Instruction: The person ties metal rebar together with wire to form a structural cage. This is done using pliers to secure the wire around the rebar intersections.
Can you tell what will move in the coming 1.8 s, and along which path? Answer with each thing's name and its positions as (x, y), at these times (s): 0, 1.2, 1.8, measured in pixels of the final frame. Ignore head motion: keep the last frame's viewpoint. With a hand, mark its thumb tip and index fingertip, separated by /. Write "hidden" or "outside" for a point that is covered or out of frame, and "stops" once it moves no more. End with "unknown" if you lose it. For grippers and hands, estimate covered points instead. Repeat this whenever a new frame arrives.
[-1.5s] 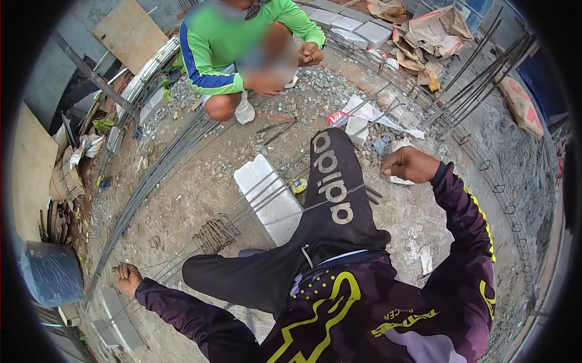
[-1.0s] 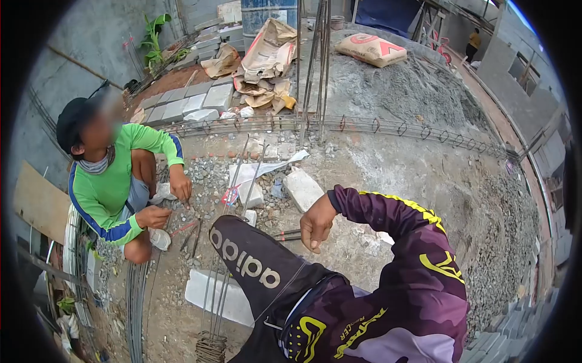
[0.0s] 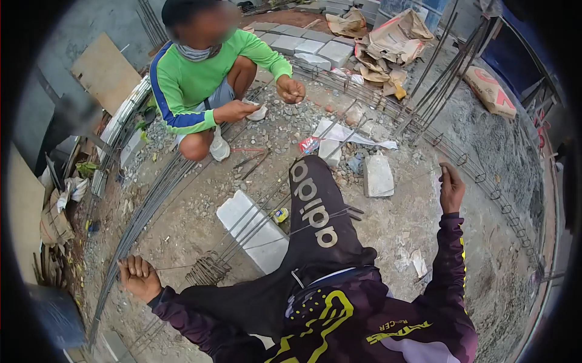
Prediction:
thin tie wire: (291, 236) hidden (160, 295)
left hand: (118, 261)/(126, 266) (139, 308)/(118, 262) (95, 317)/(89, 304)

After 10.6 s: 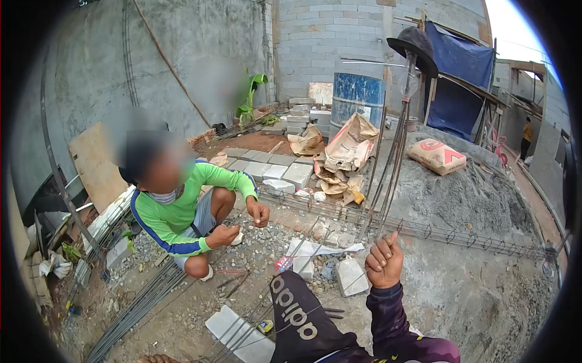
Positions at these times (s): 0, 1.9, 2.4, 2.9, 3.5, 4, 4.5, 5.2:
thin tie wire: hidden hidden hidden (287, 349) (258, 325) (278, 335) (252, 350) outside

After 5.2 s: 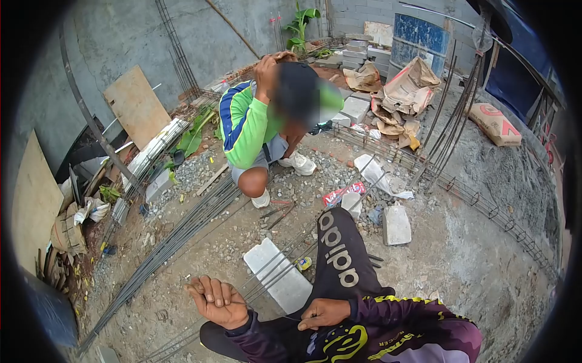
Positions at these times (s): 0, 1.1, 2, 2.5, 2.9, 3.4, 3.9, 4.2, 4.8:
thin tie wire: (277, 316) (281, 290) (285, 301) (284, 303) (271, 305) (282, 303) (303, 289) (312, 287) (315, 292)
left hand: (186, 287)/(200, 289) (206, 286)/(215, 282) (242, 286)/(247, 288) (231, 282)/(240, 282) (231, 283)/(239, 283) (242, 282)/(251, 283) (270, 260)/(279, 262) (275, 260)/(284, 264) (266, 267)/(278, 268)
right hand: (301, 328)/(318, 329) (312, 280)/(321, 294) (297, 266)/(301, 286) (286, 283)/(289, 297) (272, 308)/(286, 313) (282, 307)/(293, 313) (305, 293)/(312, 300) (313, 288)/(322, 304) (333, 271)/(322, 294)

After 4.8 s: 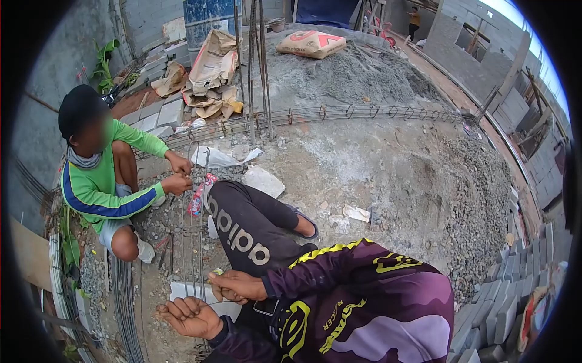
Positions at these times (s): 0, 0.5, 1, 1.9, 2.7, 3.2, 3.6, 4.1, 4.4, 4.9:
thin tie wire: (214, 302) (220, 309) (207, 283) (176, 267) (162, 185) hidden hidden hidden hidden hidden
rebar cage with stirrups: (194, 281) (194, 281) (194, 281) (194, 281) (194, 281) (201, 297) (196, 293) stops
left hand: (160, 313)/(166, 307) (163, 320)/(169, 314) (154, 302)/(159, 296) (137, 289)/(141, 283) (150, 215)/(153, 218) (198, 178)/(195, 180) (198, 173)/(199, 180) stops
right hand: (211, 273)/(225, 298) (211, 282)/(231, 300) (215, 230)/(219, 255) (189, 267)/(173, 252) (170, 158)/(168, 162) (205, 149)/(204, 151) (203, 150)/(203, 152) (200, 152)/(200, 148) stops

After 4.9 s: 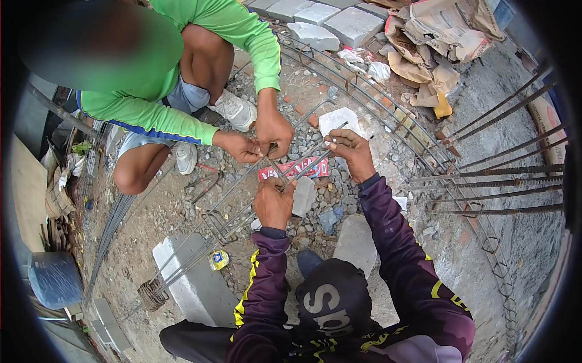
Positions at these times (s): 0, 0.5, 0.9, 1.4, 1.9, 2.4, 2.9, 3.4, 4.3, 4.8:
left hand: (293, 184)/(280, 188) (294, 185)/(282, 189) (294, 185)/(280, 188) (283, 190)/(277, 185) (281, 190)/(274, 186) (285, 192)/(281, 188) (288, 183)/(281, 188) (292, 185)/(281, 187) stops
right hand: (332, 144)/(332, 135) (329, 139)/(331, 134) (329, 134)/(331, 132) (332, 131)/(328, 133) (334, 134)/(332, 133) (330, 143)/(335, 142) (333, 139)/(334, 141) (343, 133)/(345, 137) (348, 136)/(348, 129) (352, 135)/(349, 124)

